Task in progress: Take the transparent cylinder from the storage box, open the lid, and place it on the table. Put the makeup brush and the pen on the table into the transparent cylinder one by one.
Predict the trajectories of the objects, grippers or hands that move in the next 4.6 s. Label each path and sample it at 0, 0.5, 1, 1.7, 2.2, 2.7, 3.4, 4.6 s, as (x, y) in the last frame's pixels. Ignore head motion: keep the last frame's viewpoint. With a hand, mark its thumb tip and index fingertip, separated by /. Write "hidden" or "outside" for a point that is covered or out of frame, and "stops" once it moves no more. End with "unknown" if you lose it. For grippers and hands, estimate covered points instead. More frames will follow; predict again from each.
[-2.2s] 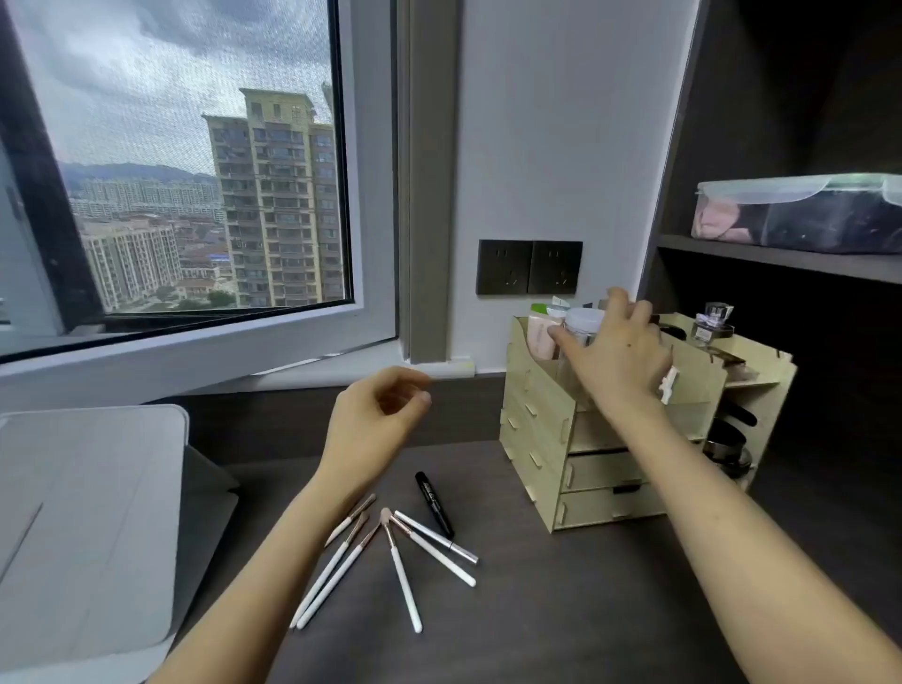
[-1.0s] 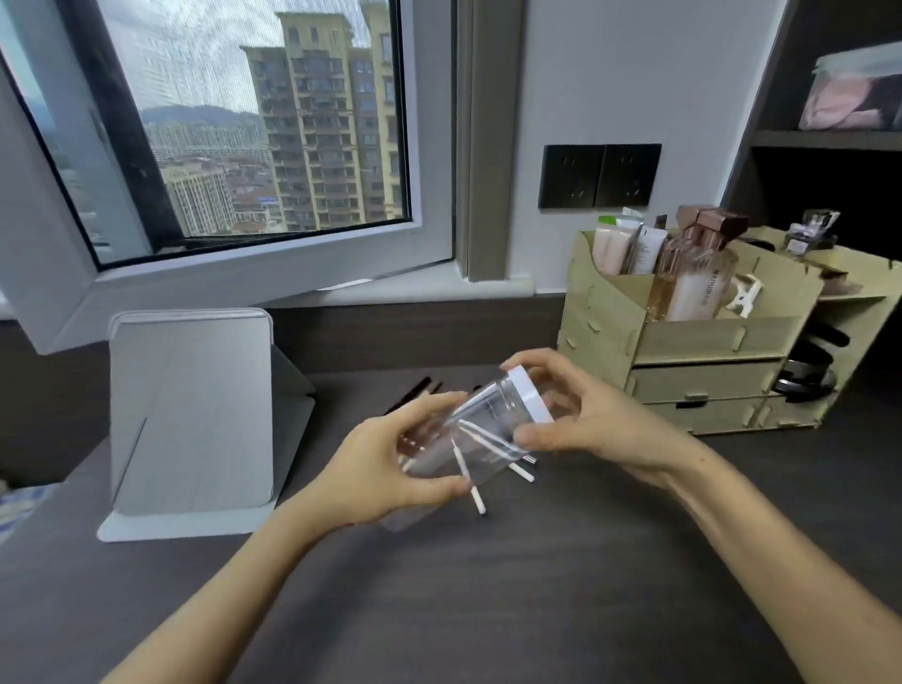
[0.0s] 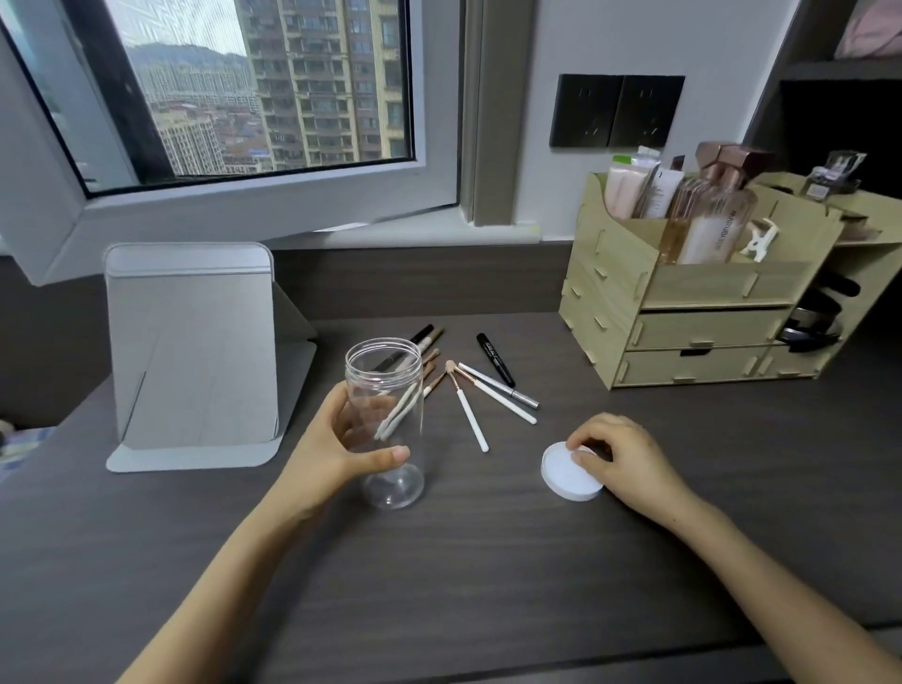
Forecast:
transparent plastic cylinder: (388, 426) (376, 420) (375, 417) (378, 413) (383, 414) (381, 415) (367, 418) (357, 422)
white round lid: (572, 471) (534, 454) stops
white makeup brush: (468, 408) (469, 409) (399, 284) (385, 424) (385, 424) hidden hidden hidden
white makeup brush: (496, 395) (496, 395) (496, 395) (470, 378) (490, 245) (385, 385) hidden hidden
thin white cosmetic pencil: (499, 385) (499, 385) (499, 385) (499, 385) (499, 385) (491, 379) (481, 370) hidden
left hand: (409, 465)/(393, 391) (396, 452)/(374, 360) (388, 413)/(377, 341) (393, 411)/(379, 338) (397, 412)/(384, 340) (397, 410)/(384, 335) (380, 418)/(367, 343) (368, 421)/(357, 345)
right hand: (577, 454)/(567, 452) (456, 398)/(474, 397) (397, 287)/(392, 296) (487, 385)/(497, 385) (480, 262)/(478, 263) (384, 357)/(381, 363) (480, 359)/(482, 369) (410, 290)/(403, 295)

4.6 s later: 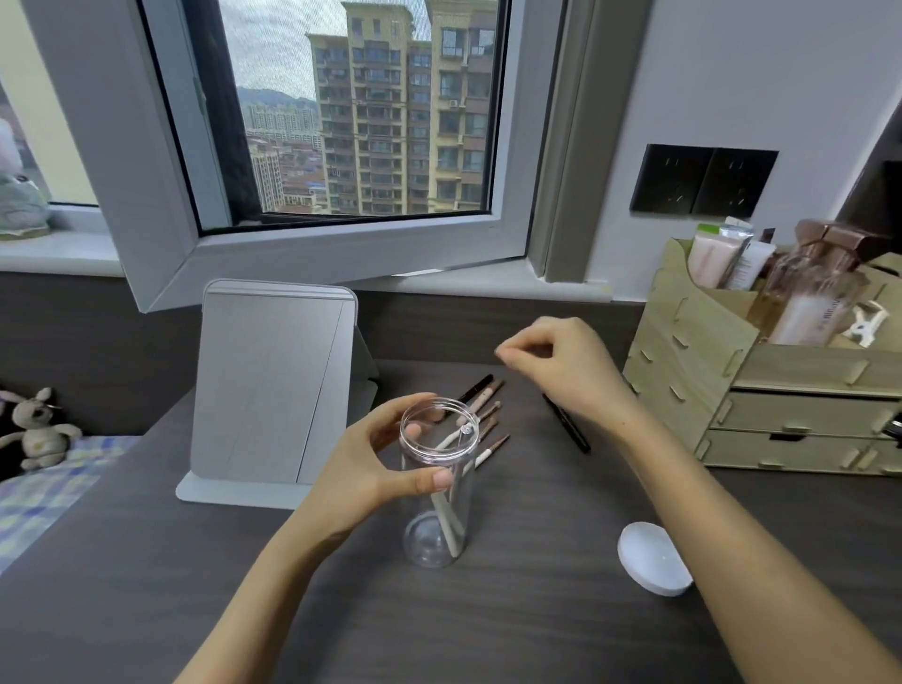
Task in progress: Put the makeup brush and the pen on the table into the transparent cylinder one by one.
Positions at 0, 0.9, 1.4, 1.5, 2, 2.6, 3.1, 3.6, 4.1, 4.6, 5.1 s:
white makeup brush: (481, 458) (577, 330) (446, 477) hidden hidden hidden hidden hidden hidden hidden hidden
white makeup brush: (471, 441) (471, 441) (471, 441) (471, 441) (468, 452) (513, 353) (434, 497) hidden hidden hidden hidden
white makeup brush: (468, 426) (468, 426) (468, 426) (468, 426) (468, 426) (468, 426) (468, 426) (473, 445) (510, 362) (447, 468) hidden
beige cosmetic pencil: (482, 401) (482, 401) (482, 401) (482, 401) (482, 401) (482, 401) (482, 401) (482, 401) (482, 401) (502, 416) (514, 426)
left hand: (457, 489)/(444, 403) (454, 490)/(440, 406) (460, 502)/(453, 412) (455, 502)/(447, 413) (439, 499)/(432, 411) (445, 501)/(436, 414) (440, 496)/(436, 410) (444, 499)/(440, 411) (447, 497)/(442, 414) (448, 495)/(445, 410) (452, 492)/(444, 408)
right hand: (498, 350)/(488, 353) (612, 272)/(599, 286) (428, 414)/(427, 402) (456, 356)/(449, 353) (516, 466)/(516, 460) (567, 293)/(555, 307) (475, 364)/(463, 360) (499, 437)/(502, 436) (563, 289)/(556, 321) (423, 418)/(444, 406) (508, 411)/(530, 396)

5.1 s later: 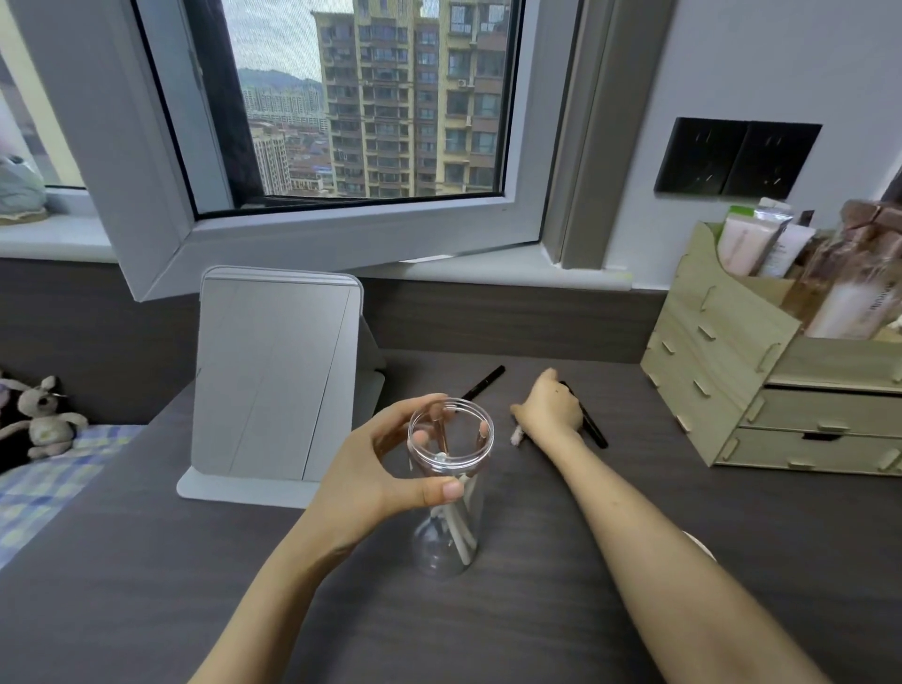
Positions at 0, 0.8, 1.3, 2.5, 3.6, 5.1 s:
transparent plastic cylinder: (448, 488) (451, 484) (453, 488) (443, 491) (468, 485) (476, 486)
beige cosmetic pencil: (527, 420) (466, 395) hidden hidden hidden hidden
slim black cosmetic pencil: (481, 386) (481, 386) (481, 386) (491, 341) (488, 450) (488, 450)
thick black makeup pen: (589, 422) hidden hidden hidden (580, 406) (497, 445)
left hand: (466, 499)/(456, 407) (482, 485)/(460, 395) (477, 496)/(460, 404) (471, 495)/(453, 403) (496, 485)/(466, 399) (509, 482)/(478, 396)
right hand: (521, 405)/(544, 389) (466, 399)/(457, 342) (517, 354)/(503, 354) (484, 353)/(535, 239) (584, 415)/(604, 419) (476, 388)/(450, 361)

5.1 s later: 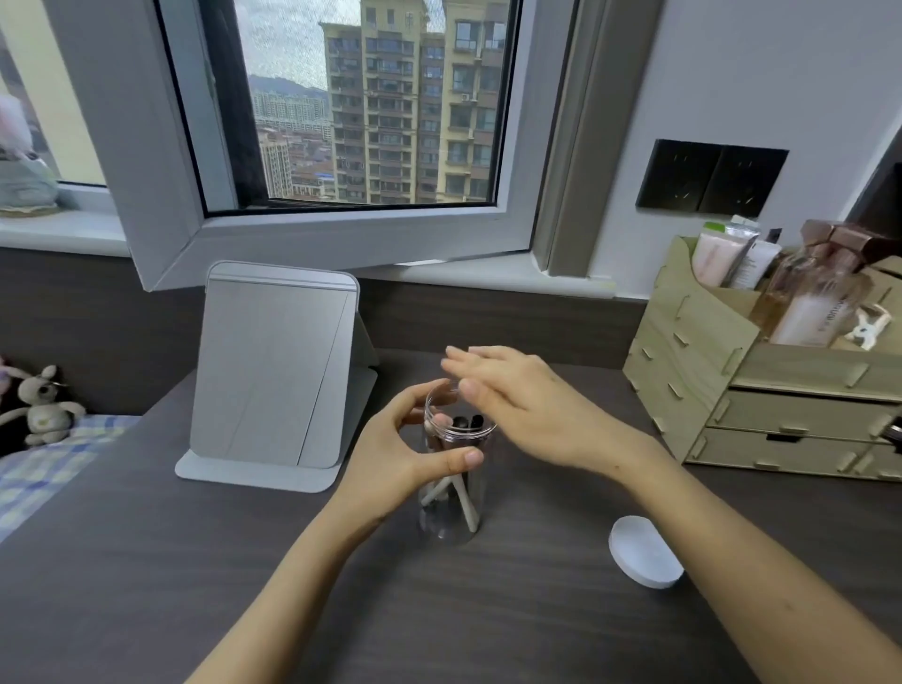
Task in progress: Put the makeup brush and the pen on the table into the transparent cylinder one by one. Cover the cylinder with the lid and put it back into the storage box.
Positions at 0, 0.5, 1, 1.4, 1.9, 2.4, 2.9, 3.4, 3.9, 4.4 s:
transparent plastic cylinder: (455, 465) (457, 462) (477, 479) (469, 507) (472, 516) (467, 486) (513, 446) (804, 266) (804, 271) (772, 291)
white round lid: (645, 551) (641, 549) (603, 375) (523, 412) (555, 440) (549, 432) (560, 357) outside (857, 194) (812, 231)
left hand: (485, 462)/(461, 385) (493, 504)/(450, 379) (514, 496)/(473, 394) (521, 500)/(499, 403) (532, 525)/(518, 442) (522, 505)/(511, 415) (566, 437)/(515, 371) (601, 307)/(593, 263) (656, 282)/(658, 247) (627, 287)/(629, 255)
right hand: (459, 377)/(436, 353) (613, 572)/(604, 486) (609, 377)/(608, 367) (521, 425)/(542, 414) (516, 432)/(511, 423) (547, 433)/(517, 377) (520, 362)/(525, 327) (833, 201)/outside (774, 237)/(874, 188) (749, 263)/(835, 232)

